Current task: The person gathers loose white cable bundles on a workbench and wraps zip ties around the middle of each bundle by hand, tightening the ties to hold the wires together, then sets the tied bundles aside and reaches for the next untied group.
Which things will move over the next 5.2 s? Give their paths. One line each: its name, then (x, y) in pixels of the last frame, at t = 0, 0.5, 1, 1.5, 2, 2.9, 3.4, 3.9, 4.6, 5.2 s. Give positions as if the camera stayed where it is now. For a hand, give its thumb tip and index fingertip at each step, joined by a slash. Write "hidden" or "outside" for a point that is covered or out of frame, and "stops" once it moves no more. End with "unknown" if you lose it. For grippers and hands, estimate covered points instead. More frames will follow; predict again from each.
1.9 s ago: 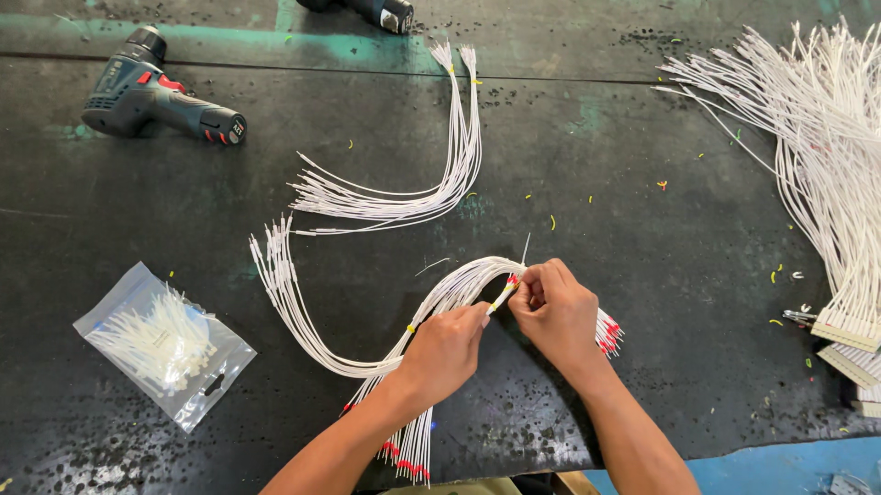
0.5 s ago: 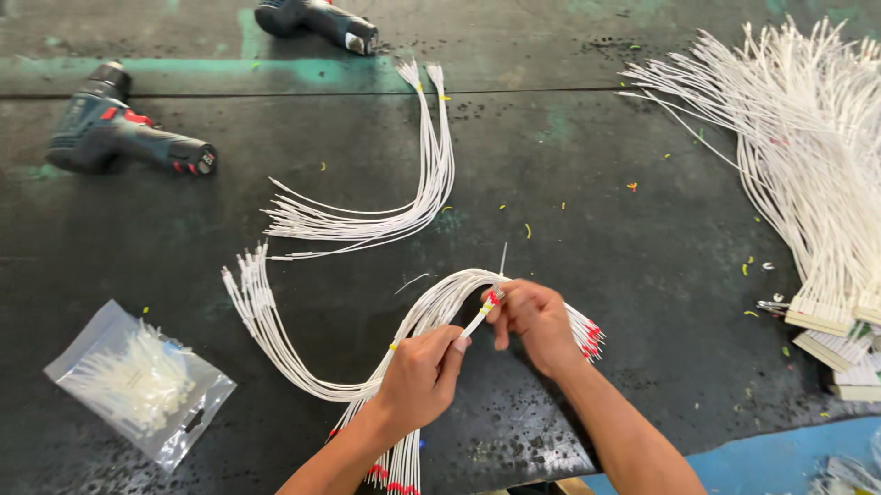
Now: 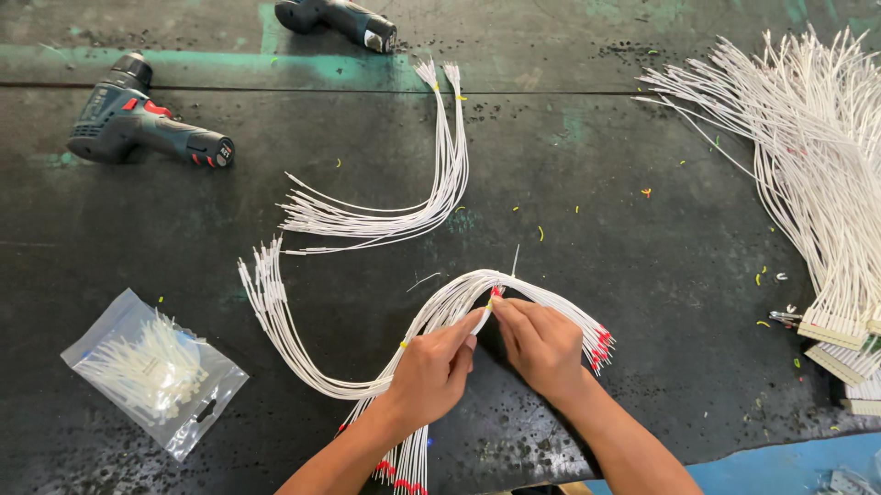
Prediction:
small white wire bundle with red tips: (324, 384) (327, 381) (317, 385) (310, 385) (313, 388) (327, 349) (354, 340) (376, 333) (307, 386) (298, 381)
blue-handled wire cutters: hidden hidden hidden hidden hidden outside outside outside (401, 392) (553, 281)
left hand: (467, 345)/(481, 310) (471, 338)/(482, 315) (471, 331)/(482, 305) (464, 333)/(475, 302) (471, 326)/(479, 303) (470, 318)/(466, 289) outside outside (330, 435)/(353, 430) (453, 324)/(451, 311)
right hand: (496, 312)/(497, 299) (494, 315)/(500, 309) (499, 314)/(505, 309) (505, 315)/(510, 316) (510, 301)/(514, 294) unknown

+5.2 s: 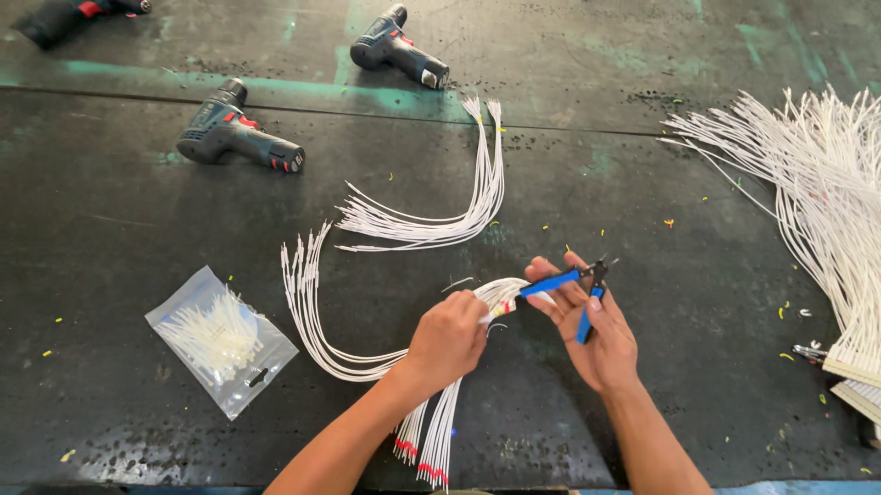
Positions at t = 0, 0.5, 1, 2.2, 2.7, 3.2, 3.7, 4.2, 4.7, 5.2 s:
small white wire bundle with red tips: (337, 364) (332, 366) (335, 375) (334, 378) (330, 379) (331, 379) (318, 373) (326, 374) (352, 366) (342, 344)
blue-handled wire cutters: (578, 286) (502, 311) (505, 305) (516, 306) (507, 309) (560, 286) (619, 273) (576, 272) (578, 279) (578, 279)
left hand: (481, 328)/(480, 315) (468, 309)/(479, 296) (473, 312)/(480, 301) (474, 318)/(483, 299) (475, 318)/(481, 303) (472, 317)/(478, 296) (465, 314)/(474, 298) (476, 323)/(482, 314) (478, 347)/(467, 333) (237, 311)/(292, 284)
right hand: (594, 303)/(569, 264) (502, 325)/(505, 290) (507, 320)/(506, 270) (520, 325)/(517, 274) (520, 316)/(508, 277) (562, 301)/(564, 261) (602, 275)/(624, 251) (539, 288)/(559, 252) (514, 336)/(510, 326) (519, 347)/(514, 338)

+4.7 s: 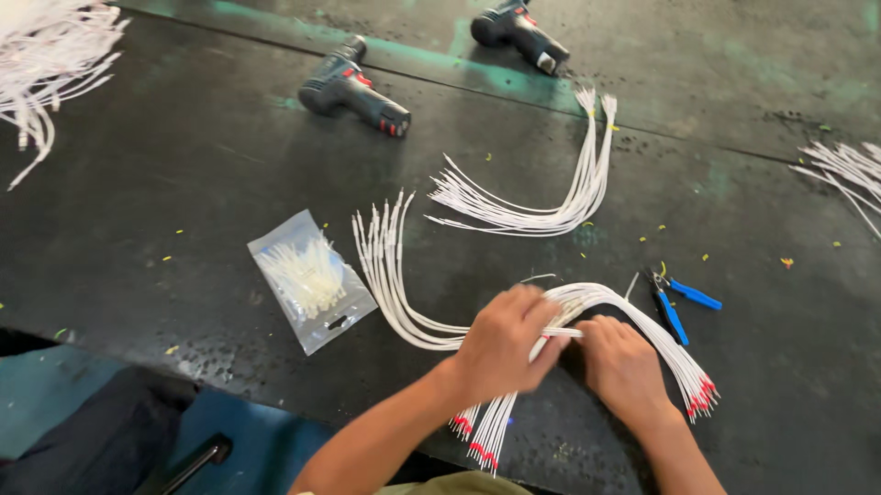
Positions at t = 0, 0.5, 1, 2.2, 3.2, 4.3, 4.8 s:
small white wire bundle with red tips: (420, 334) (417, 311) (413, 320) (547, 387) (576, 377) (741, 414) (747, 381)
left hand: (552, 346)/(543, 328) (331, 258)/(384, 243) (430, 340)/(421, 337) (546, 397)/(547, 390) (561, 383)/(565, 378) (786, 443)/(785, 412) (582, 365)/(594, 361)
right hand: (585, 343)/(583, 332) (589, 356)/(588, 345) (654, 315)/(681, 272) (651, 349)/(653, 343) (670, 330)/(685, 349) (829, 359)/(835, 385) outside

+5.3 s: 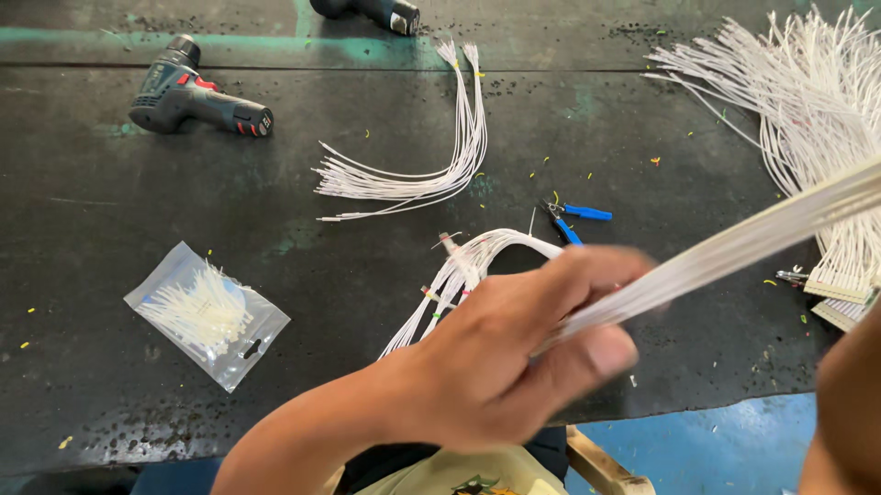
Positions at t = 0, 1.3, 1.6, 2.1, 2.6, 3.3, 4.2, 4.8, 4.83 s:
small white wire bundle with red tips: (674, 279) (517, 277) (538, 261) (556, 277) (561, 279) (580, 266) stops
left hand: (592, 340)/(611, 287) (474, 323)/(462, 327) (447, 314)/(437, 315) (452, 263)/(457, 246) (464, 275)/(484, 263) (463, 277)/(460, 272) stops

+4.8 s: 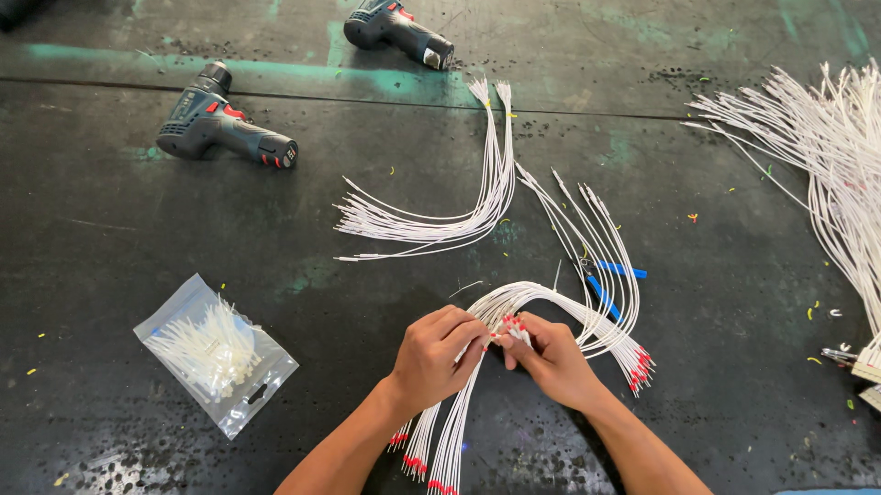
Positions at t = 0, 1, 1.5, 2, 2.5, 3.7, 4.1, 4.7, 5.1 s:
right hand: (503, 338)/(502, 347) (493, 354)/(491, 345) (505, 345)/(505, 335) (508, 338)/(514, 348) (510, 340)/(508, 349) (510, 347)/(510, 335) (513, 342)/(514, 334) (517, 340)/(512, 346) (514, 344)/(513, 348)

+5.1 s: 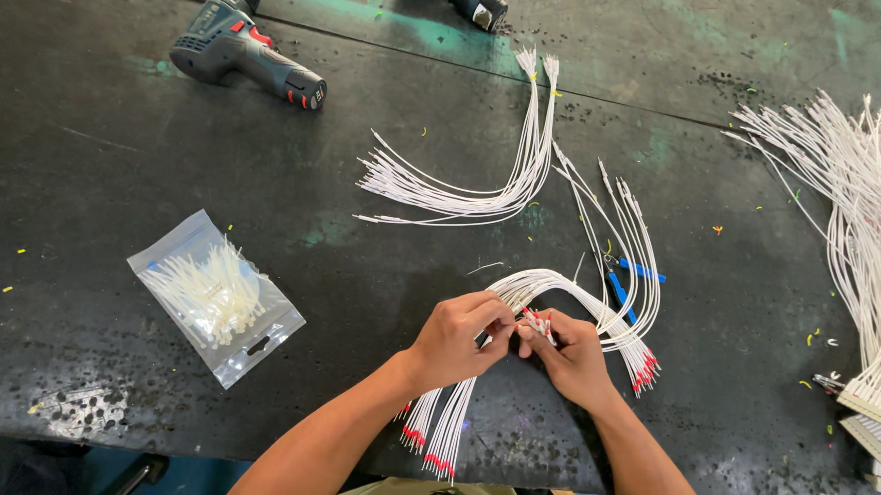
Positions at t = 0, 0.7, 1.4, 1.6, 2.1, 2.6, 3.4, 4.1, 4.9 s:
small white wire bundle with red tips: (635, 327) (639, 325) (640, 326) (641, 326) (639, 324) (640, 325) (647, 323) (656, 333) (657, 338)
left hand: (504, 330)/(504, 323) (506, 316)/(504, 309) (503, 328)/(505, 322) (507, 327)/(508, 320) (505, 328)/(506, 323) (508, 327)/(517, 301) (503, 323)/(522, 306) (497, 313)/(505, 301) (502, 325)/(502, 317)
right hand: (523, 330)/(520, 334) (523, 332)/(524, 321) (533, 325)/(533, 330) (534, 327)/(534, 335) (530, 327)/(527, 329) (516, 334)/(520, 330) (531, 350)/(510, 320) (523, 323)/(516, 314) (516, 327)/(516, 331)

